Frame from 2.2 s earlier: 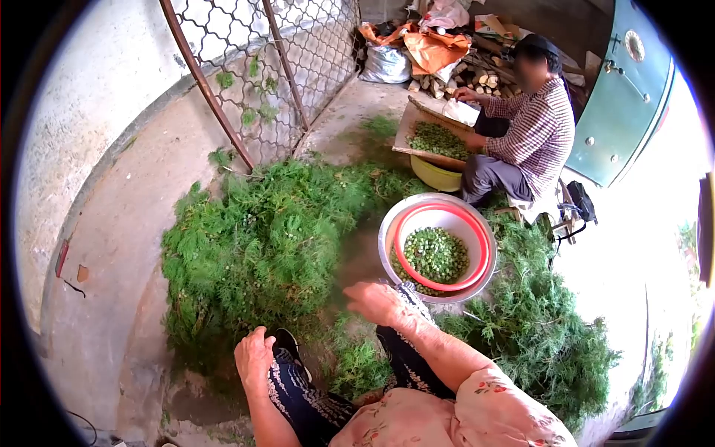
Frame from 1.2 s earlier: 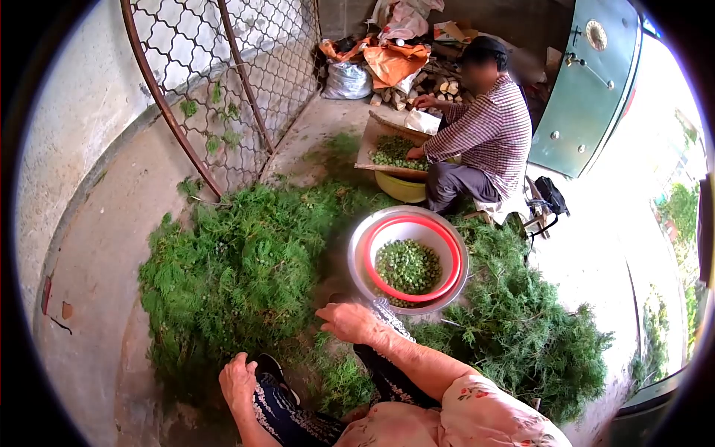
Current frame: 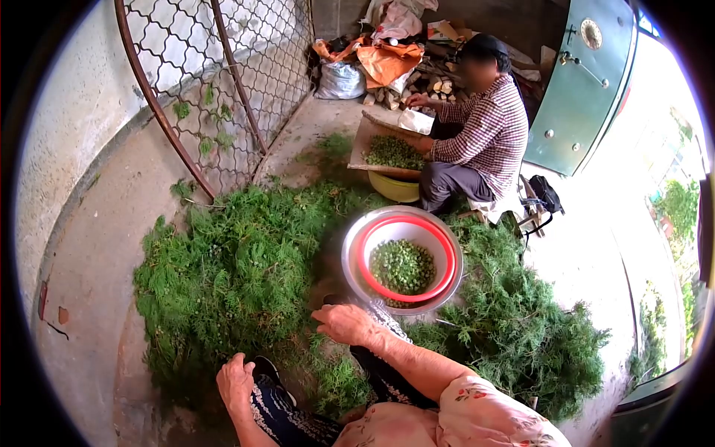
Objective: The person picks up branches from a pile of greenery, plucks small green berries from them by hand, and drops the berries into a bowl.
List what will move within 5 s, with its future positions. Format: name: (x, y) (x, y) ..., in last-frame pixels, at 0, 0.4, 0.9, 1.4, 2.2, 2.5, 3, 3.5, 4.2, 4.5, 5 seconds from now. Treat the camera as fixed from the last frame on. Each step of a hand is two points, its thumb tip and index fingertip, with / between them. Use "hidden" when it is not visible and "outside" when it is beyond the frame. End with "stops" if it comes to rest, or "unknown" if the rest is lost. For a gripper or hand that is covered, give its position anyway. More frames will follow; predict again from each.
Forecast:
left hand: (251, 366)/(242, 358) (251, 365)/(241, 359) (251, 365)/(242, 358) (250, 366)/(241, 359) (251, 366)/(241, 359) (251, 367)/(243, 364) (285, 343)/(287, 342) (292, 328)/(289, 336) (239, 342)/(236, 343) (235, 350)/(232, 341) (257, 343)/(254, 336)
right hand: (320, 330)/(319, 318) (323, 330)/(321, 317) (322, 329)/(322, 317) (323, 328)/(322, 316) (324, 328)/(323, 316) (331, 325)/(327, 314) (313, 359)/(306, 349) (309, 377)/(307, 372) (248, 353)/(243, 340) (258, 307)/(263, 280) (265, 312)/(281, 304)

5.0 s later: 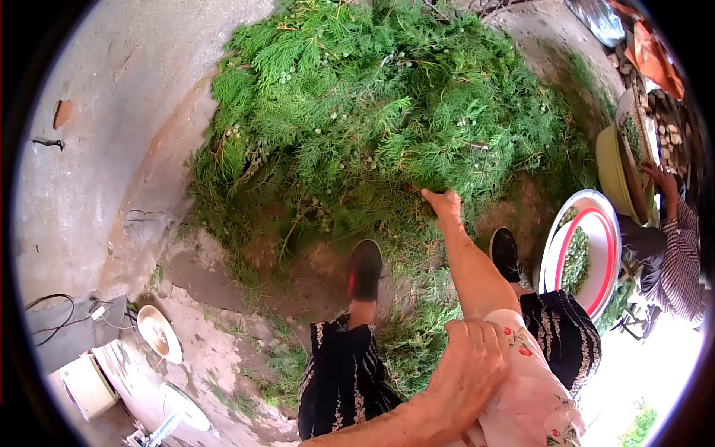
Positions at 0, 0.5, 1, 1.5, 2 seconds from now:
leafy green cypress branch with berries: (393, 173) (402, 169) (408, 195) (406, 211) (386, 209)
left hand: (478, 355)/(479, 336) (485, 350)/(492, 321) (497, 338)/(502, 316) (501, 336)/(505, 317) (520, 313)/(520, 283)
right hand: (422, 192)/(444, 193) (438, 193)/(451, 191) (444, 222)/(447, 217) (457, 235)/(459, 226) (411, 165)/(434, 134)

